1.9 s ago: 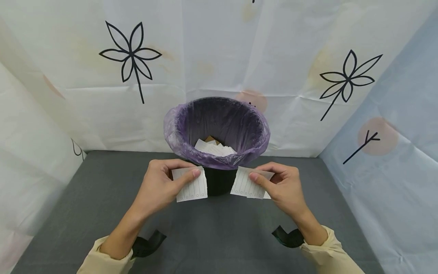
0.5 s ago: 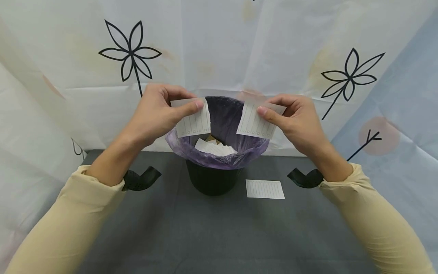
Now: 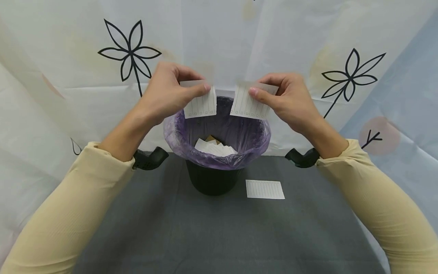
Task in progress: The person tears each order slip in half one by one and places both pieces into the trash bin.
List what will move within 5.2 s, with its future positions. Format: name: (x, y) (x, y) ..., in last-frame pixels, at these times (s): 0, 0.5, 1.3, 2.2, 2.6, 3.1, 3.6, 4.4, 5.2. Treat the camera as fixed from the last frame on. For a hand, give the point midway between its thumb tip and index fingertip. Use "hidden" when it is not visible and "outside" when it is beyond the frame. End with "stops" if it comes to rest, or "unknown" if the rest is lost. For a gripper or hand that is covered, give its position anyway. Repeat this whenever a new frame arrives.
torn half of white order slip: (251, 101) (245, 97) (233, 116) hidden hidden hidden hidden hidden hidden
left hand: (207, 86) (211, 84) (210, 94) (206, 112) (201, 128) (200, 148) (201, 171) (219, 195) (237, 197)
right hand: (249, 92) (241, 86) (232, 99) (247, 115) (252, 132) (254, 153) (253, 171) (251, 192) (264, 195)

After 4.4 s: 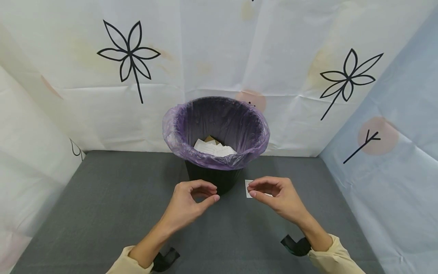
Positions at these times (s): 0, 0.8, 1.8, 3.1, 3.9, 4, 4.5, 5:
white lined order slip: (261, 190) (261, 190) (264, 190) (265, 190) (268, 193) (268, 194) (264, 201) (256, 204)
left hand: (218, 195) (236, 197) (250, 193) (251, 196) (248, 187) (248, 187) (255, 194) (247, 198)
right hand: (250, 192) (263, 195) (277, 187) (274, 188) (279, 188) (280, 189) (274, 193) (265, 198)

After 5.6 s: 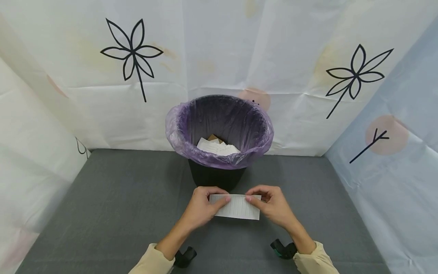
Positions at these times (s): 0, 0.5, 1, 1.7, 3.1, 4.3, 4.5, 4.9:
white lined order slip: (235, 206) (227, 206) (224, 206) (223, 206) (222, 200) (207, 190) (206, 188) (200, 191)
left hand: (230, 199) (224, 199) (222, 197) (221, 196) (215, 192) (208, 183) (206, 181) (203, 181)
right hand: (246, 199) (232, 198) (226, 198) (225, 198) (233, 194) (241, 191) (243, 191) (248, 188)

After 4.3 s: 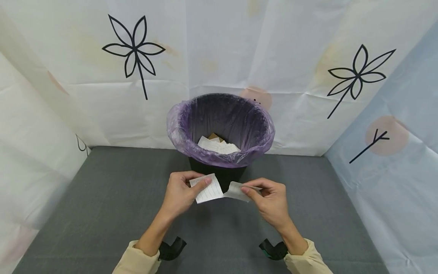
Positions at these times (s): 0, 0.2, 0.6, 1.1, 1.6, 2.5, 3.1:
white lined order slip: (208, 188) (207, 187) (201, 189) (198, 180) (196, 144) (201, 98) (206, 92)
torn half of white order slip: (240, 192) (241, 191) (245, 192) (257, 179) (264, 151) (256, 97) (246, 98)
left hand: (209, 181) (207, 180) (204, 179) (202, 170) (200, 135) (207, 85) (211, 78)
right hand: (242, 190) (244, 189) (249, 187) (260, 173) (268, 144) (254, 88) (245, 89)

